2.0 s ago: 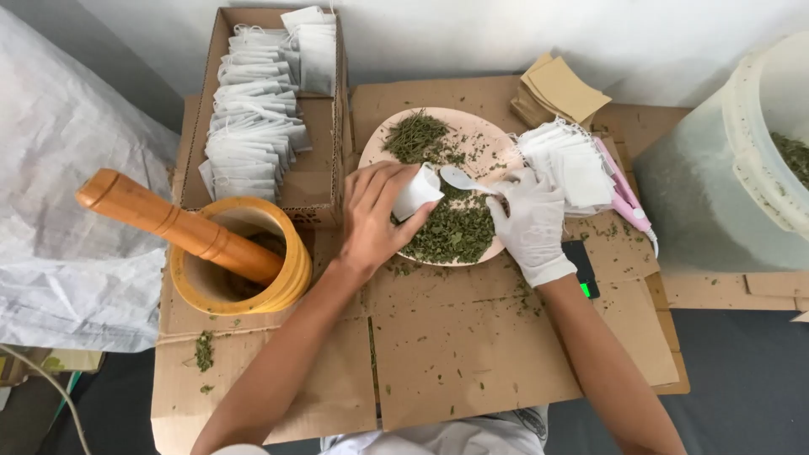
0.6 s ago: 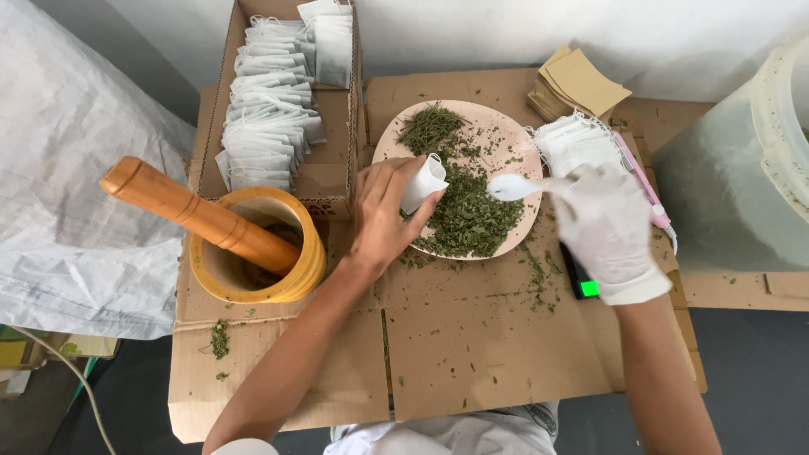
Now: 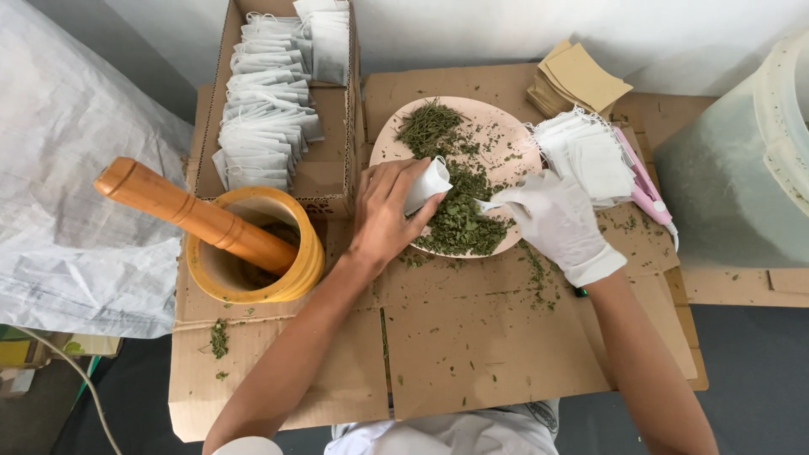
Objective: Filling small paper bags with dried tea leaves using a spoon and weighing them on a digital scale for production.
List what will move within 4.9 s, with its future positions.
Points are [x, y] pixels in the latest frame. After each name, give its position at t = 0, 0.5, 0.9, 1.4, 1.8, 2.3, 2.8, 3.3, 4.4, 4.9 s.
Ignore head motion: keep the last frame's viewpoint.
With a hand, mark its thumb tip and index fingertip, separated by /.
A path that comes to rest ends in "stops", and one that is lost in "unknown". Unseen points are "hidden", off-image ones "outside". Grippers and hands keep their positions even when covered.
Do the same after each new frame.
white plastic spoon: [498, 203] [513, 181] [514, 181] [499, 190] [511, 173] [499, 176] [491, 191] [495, 189] [510, 178] [505, 162]
left hand: [438, 195]/[427, 165] [438, 193]/[428, 161] [438, 190]/[426, 158] [432, 188]/[418, 159] [432, 188]/[418, 156] [431, 188]/[419, 153] [428, 187]/[415, 153] [428, 185]/[416, 153] [433, 193]/[420, 157] [439, 200]/[426, 161]
right hand: [504, 199]/[496, 201] [524, 186]/[527, 186] [521, 186]/[521, 189] [506, 195]/[516, 190] [527, 184]/[532, 181] [525, 187]/[523, 183] [508, 194]/[507, 189] [520, 185]/[519, 181] [554, 168]/[543, 173] [559, 149]/[543, 157]

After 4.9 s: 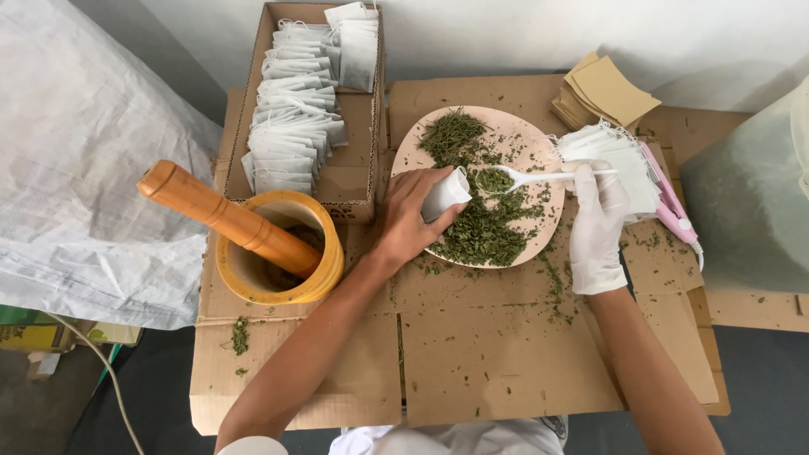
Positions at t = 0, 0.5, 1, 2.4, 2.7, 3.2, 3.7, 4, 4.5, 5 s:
white plastic spoon: [527, 177] [503, 177] [481, 191] [498, 179] [521, 182] [548, 179] [525, 190] [534, 181] stops
white paper tea bag: [447, 193] [451, 199] [454, 199] [429, 179] [429, 178] [430, 178] stops
left hand: [459, 212]/[448, 173] [461, 217]/[454, 177] [462, 217]/[456, 179] [446, 191]/[428, 160] [446, 190]/[428, 160] [445, 190]/[427, 161] [447, 190]/[429, 160] stops
right hand: [583, 166]/[566, 173] [540, 160]/[528, 167] [479, 186]/[484, 186] [530, 176]/[524, 177] [559, 175]/[553, 178] [582, 172]/[573, 168] [560, 177]/[549, 176] [574, 167]/[562, 168] [575, 165]/[561, 166] [566, 171]/[555, 173]

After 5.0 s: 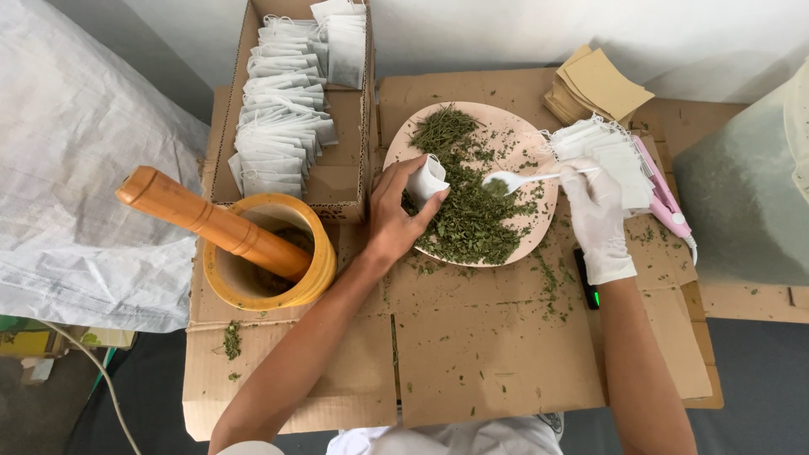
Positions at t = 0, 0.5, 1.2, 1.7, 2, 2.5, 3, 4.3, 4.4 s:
white plastic spoon: [527, 178] [519, 186] [495, 162] [462, 186] [508, 163] [561, 176] [499, 194] stops
right hand: [561, 167]/[549, 169] [559, 170]/[547, 172] [546, 142]/[527, 149] [470, 189]/[462, 185] [554, 156]/[539, 161] [599, 161]/[596, 170] [534, 181]/[523, 182] [522, 191]/[516, 190] [525, 185]/[517, 183]

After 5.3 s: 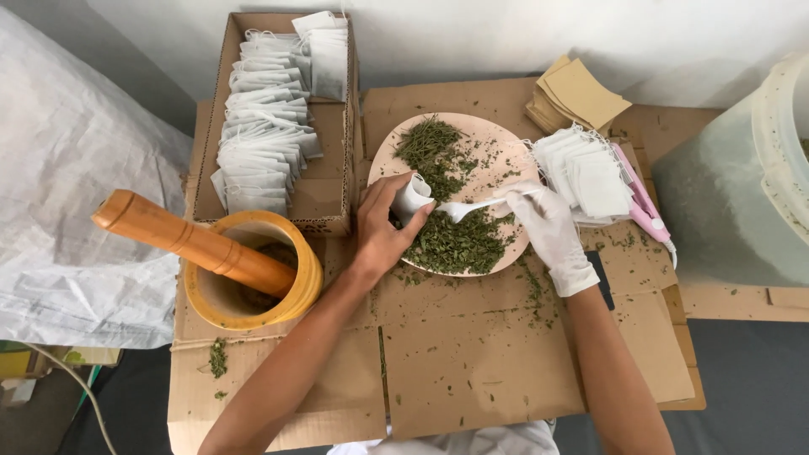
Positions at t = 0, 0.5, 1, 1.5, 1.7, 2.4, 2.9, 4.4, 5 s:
white plastic spoon: [477, 205] [495, 202] [486, 191] [497, 190] [491, 191] [505, 188] [477, 177] [482, 207] [490, 210]
white paper tea bag: [413, 197] [412, 197] [413, 196] [413, 196] [413, 197] [413, 199] [415, 201] [424, 200] [512, 153]
left hand: [430, 207]/[412, 177] [429, 207]/[411, 178] [430, 206]/[413, 176] [430, 207]/[414, 176] [430, 206]/[413, 175] [428, 210]/[414, 178] [431, 211]/[417, 178] [445, 205]/[426, 178] [497, 150]/[500, 125]
right hand: [506, 200]/[496, 200] [525, 187]/[515, 190] [522, 188]/[513, 188] [538, 181]/[525, 186] [518, 190]/[509, 194] [549, 176]/[534, 185] [521, 160]/[507, 169] [509, 220]/[538, 181] [519, 173]/[523, 160]

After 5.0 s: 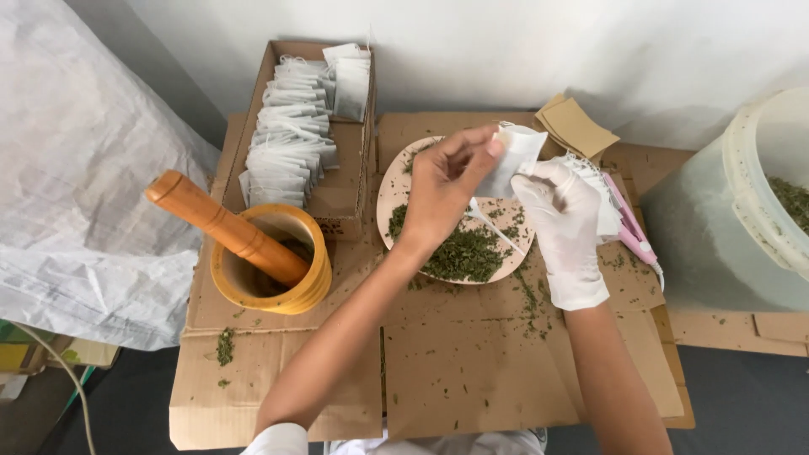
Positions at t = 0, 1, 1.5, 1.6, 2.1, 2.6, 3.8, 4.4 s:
white paper tea bag: [511, 159] [500, 144] [496, 150] [499, 146] [501, 145] [499, 147] [504, 149] [516, 137]
left hand: [498, 152]/[501, 134] [498, 141]/[501, 134] [505, 148]/[511, 134] [507, 156]/[508, 133] [520, 180]/[517, 171] [494, 138]/[473, 188] [519, 174]/[521, 180] [507, 146]/[495, 194]
right hand: [516, 179]/[520, 168] [502, 130]/[503, 131] [518, 127]/[524, 124] [521, 127]/[525, 122] [524, 129]/[529, 126] [519, 131]/[527, 128] [525, 125]/[534, 121] [540, 119]/[550, 116]

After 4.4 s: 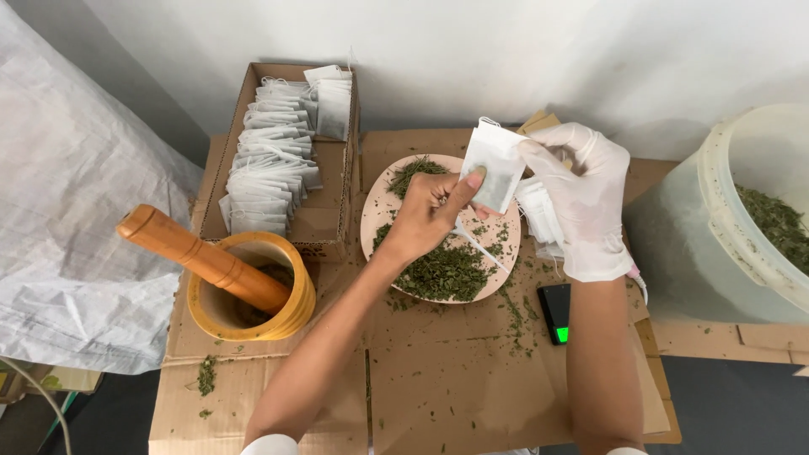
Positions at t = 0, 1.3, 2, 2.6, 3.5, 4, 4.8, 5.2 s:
white paper tea bag: [493, 166] [478, 177] [473, 160] [470, 177] [513, 214] [578, 287] [582, 293] [582, 293]
left hand: [484, 176]/[474, 223] [469, 175]/[459, 221] [483, 185]/[490, 197] [472, 188]/[474, 182] [496, 215]/[498, 212] [558, 277]/[564, 278] [554, 270]/[555, 270] [553, 273]/[556, 272]
right hand: [517, 147]/[526, 144] [500, 152]/[507, 148] [489, 173]/[491, 166] [476, 185]/[474, 187] [535, 208]/[536, 194] [604, 286]/[605, 279] [621, 304]/[619, 298] [619, 304]/[618, 299]

